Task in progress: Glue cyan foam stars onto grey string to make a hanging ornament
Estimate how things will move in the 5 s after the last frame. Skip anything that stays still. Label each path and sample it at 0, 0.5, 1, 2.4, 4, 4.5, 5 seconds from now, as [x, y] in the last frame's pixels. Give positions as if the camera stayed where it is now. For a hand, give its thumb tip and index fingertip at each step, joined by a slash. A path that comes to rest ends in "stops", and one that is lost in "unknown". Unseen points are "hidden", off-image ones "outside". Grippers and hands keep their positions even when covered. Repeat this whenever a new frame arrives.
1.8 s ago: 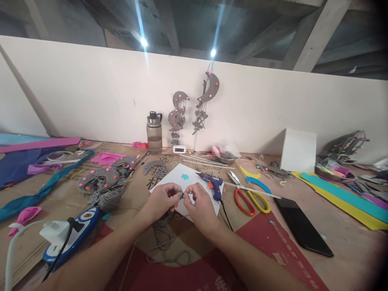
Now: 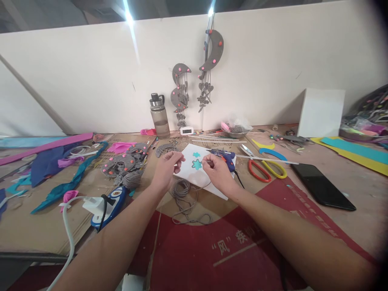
cyan foam star with grey edging: [197, 165] [197, 166] [197, 168] [193, 166] [171, 146] [174, 147] [176, 148]
blue hot glue gun: [226, 158] [226, 158] [226, 158] [226, 158] [223, 154] [215, 153] [202, 150]
left hand: [184, 155]/[183, 161] [186, 164]/[189, 164] [195, 169]/[196, 164] [188, 165]/[190, 167] [169, 144]/[167, 145] [174, 148]/[169, 147] [176, 149]/[170, 148]
right hand: [204, 163]/[203, 165] [203, 164]/[202, 165] [203, 167]/[201, 168] [199, 167]/[196, 166] [224, 161]/[228, 161] unknown

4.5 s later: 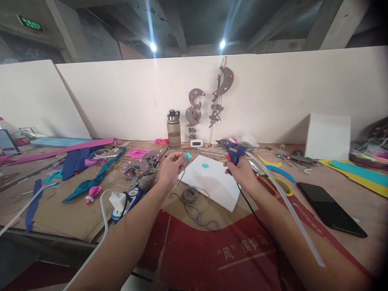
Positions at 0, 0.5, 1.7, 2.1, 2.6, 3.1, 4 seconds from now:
blue hot glue gun: [224, 165] [213, 160] [209, 165] [210, 164] [210, 164] [210, 165] [230, 158]

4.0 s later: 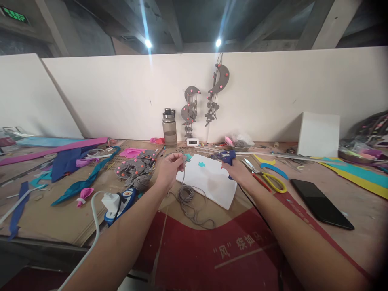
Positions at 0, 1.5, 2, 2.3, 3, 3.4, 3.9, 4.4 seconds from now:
cyan foam star with grey edging: [188, 158] [199, 166] [200, 169] [201, 169] [203, 169] [199, 169] [171, 152] [164, 147]
blue hot glue gun: [226, 157] [235, 171] stops
left hand: [186, 157]/[183, 158] [198, 166]/[197, 167] [201, 167]/[198, 168] [201, 168]/[199, 169] [203, 170]/[201, 170] [199, 166]/[197, 169] [169, 151]/[168, 153] [162, 149]/[162, 148]
right hand: [222, 163]/[224, 167] [202, 169]/[201, 171] [203, 167]/[204, 171] [203, 167]/[206, 172] [205, 167]/[208, 172] [203, 169]/[204, 173] [199, 173]/[196, 178] [207, 171]/[208, 178]

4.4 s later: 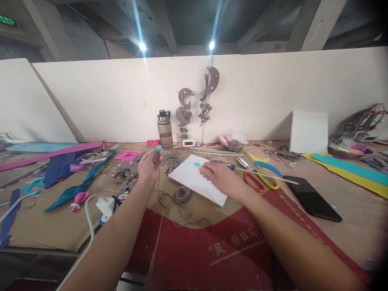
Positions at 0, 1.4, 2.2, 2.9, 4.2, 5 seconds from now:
cyan foam star with grey edging: [159, 149] [178, 154] [179, 154] [179, 153] [177, 152] [193, 163]
blue hot glue gun: [230, 167] [199, 157] [198, 159] [198, 160] [221, 155] [226, 168]
left hand: [157, 150]/[157, 150] [175, 154]/[174, 156] [177, 154]/[177, 156] [177, 154]/[177, 156] [174, 153]/[174, 155] [188, 164]/[189, 165]
right hand: [200, 171]/[202, 178] [201, 170]/[199, 165] [199, 172]/[198, 169] [199, 172]/[198, 169] [220, 164]/[221, 168] [191, 167]/[196, 165]

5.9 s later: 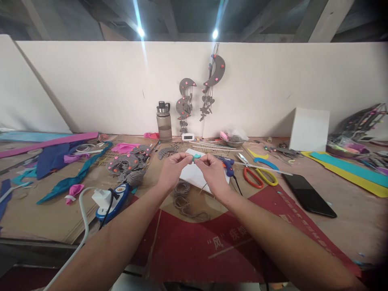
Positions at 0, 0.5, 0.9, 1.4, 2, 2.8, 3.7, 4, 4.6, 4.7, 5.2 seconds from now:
cyan foam star with grey edging: [193, 158] [193, 162] [194, 162] [196, 161] [179, 155] [157, 149] [168, 149] [165, 146] [173, 146] [184, 151] [172, 148]
grey string: [183, 195] [183, 195] [183, 195] [183, 195] [182, 193] [189, 189] [193, 205] [197, 202] [195, 204] [196, 205] [189, 211]
left hand: [192, 158]/[191, 159] [192, 160]/[191, 161] [193, 160]/[192, 162] [195, 160]/[194, 161] [178, 152]/[177, 154] [157, 149]/[155, 152] [167, 148]/[164, 151] [164, 147]/[162, 148] [172, 147]/[170, 149] [180, 150]/[179, 153] [170, 148]/[168, 149]
right hand: [196, 159]/[199, 165] [196, 160]/[200, 163] [195, 160]/[196, 161] [196, 160]/[196, 161] [195, 164]/[192, 170] [277, 164]/[269, 164] [185, 189]/[183, 189] [192, 178]/[193, 183] [188, 179]/[188, 169] [183, 184]/[185, 165] [177, 201]/[186, 205]

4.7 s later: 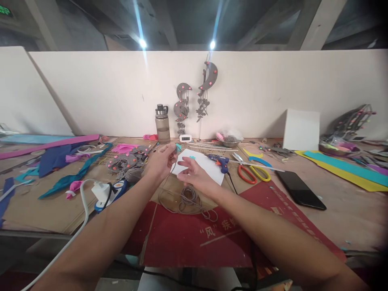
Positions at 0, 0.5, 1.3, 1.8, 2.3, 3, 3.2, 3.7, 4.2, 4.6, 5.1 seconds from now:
cyan foam star with grey edging: [179, 147] [168, 146] [170, 147] [174, 149] [175, 147] stops
grey string: [190, 197] [184, 204] [190, 200] stops
blue hot glue gun: [221, 161] [221, 161] [218, 160] [209, 139] [193, 150] [192, 152] [192, 152] [192, 152] [193, 152] [193, 152] [197, 150]
left hand: [176, 146]/[174, 149] [166, 145]/[165, 147] [168, 147]/[167, 148] [173, 148]/[172, 150] stops
right hand: [178, 177]/[180, 161] [171, 191]/[180, 197] [217, 165]/[221, 163] [207, 150]/[209, 143] [194, 163]/[193, 155] [192, 163]/[192, 156] [192, 163]/[192, 155] [192, 164]/[193, 155] [193, 164]/[193, 155] stops

